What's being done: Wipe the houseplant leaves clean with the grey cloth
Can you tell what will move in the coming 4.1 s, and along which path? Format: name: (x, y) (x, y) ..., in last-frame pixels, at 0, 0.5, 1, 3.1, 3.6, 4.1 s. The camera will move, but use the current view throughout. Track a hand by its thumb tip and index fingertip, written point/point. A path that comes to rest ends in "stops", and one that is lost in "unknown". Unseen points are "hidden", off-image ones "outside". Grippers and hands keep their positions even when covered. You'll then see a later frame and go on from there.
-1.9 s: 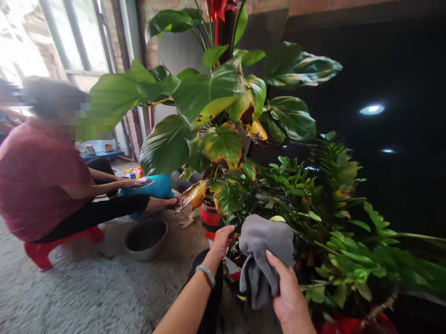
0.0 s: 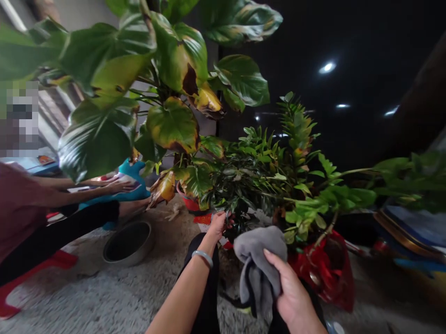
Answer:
grey cloth with yellow underside: (261, 264) (264, 259) (265, 264) (257, 219) (243, 216) (261, 220)
left hand: (233, 212)/(231, 214) (238, 214)/(239, 214) (236, 215)/(236, 215) (231, 226)/(227, 231) (227, 223)/(225, 226) (231, 220)/(230, 226)
right hand: (264, 250)/(264, 248) (271, 245)/(270, 244) (271, 246)/(268, 246) (261, 214)/(261, 213) (242, 213)/(248, 214) (255, 217)/(262, 217)

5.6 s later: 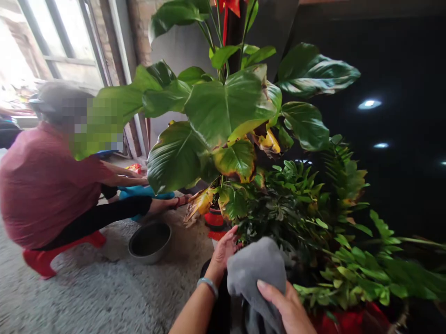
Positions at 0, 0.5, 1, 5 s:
grey cloth with yellow underside: (256, 278) (240, 279) (253, 294) (290, 268)
right hand: (261, 275)/(260, 271) (248, 277)/(248, 266) (261, 290)/(260, 284) outside

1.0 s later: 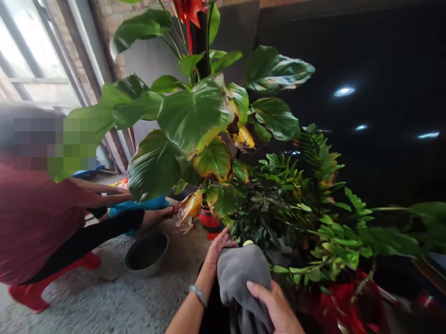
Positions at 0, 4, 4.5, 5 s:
grey cloth with yellow underside: (245, 283) (277, 253) (358, 262) (344, 280)
left hand: (224, 234)/(230, 229) (277, 240)/(273, 236) (350, 243)/(350, 231) (344, 264)/(347, 252)
right hand: (250, 277)/(251, 273) outside unknown

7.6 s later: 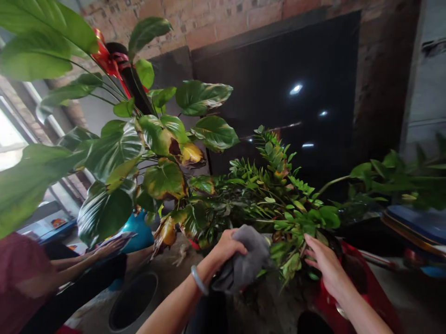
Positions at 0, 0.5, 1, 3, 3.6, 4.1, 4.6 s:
grey cloth with yellow underside: (245, 258) (249, 269) (248, 263) (242, 259) (261, 233) (257, 227) (250, 236)
left hand: (246, 242)/(245, 234) (245, 259)/(248, 251) (234, 256)/(231, 248) unknown
right hand: (305, 236)/(304, 237) (302, 240)/(301, 237) (259, 291)/(260, 281) (242, 258)/(248, 254) (256, 232)/(262, 228) (252, 231)/(259, 228) (247, 240)/(254, 233)

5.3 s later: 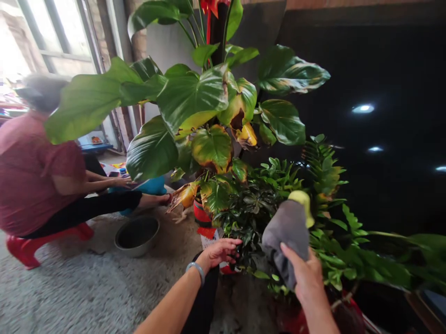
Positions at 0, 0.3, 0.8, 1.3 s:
grey cloth with yellow underside: (287, 238) (311, 246) (298, 242) (263, 223)
right hand: (285, 246)/(290, 244) (293, 256)/(304, 252) (288, 249)/(290, 245) (255, 247)/(261, 238)

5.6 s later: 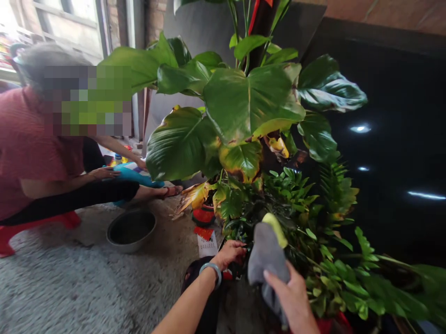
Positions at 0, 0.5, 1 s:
grey cloth with yellow underside: (268, 260) (307, 260) (310, 258)
right hand: (266, 267)/(270, 260) (298, 266)/(305, 264) (300, 262)/(308, 262)

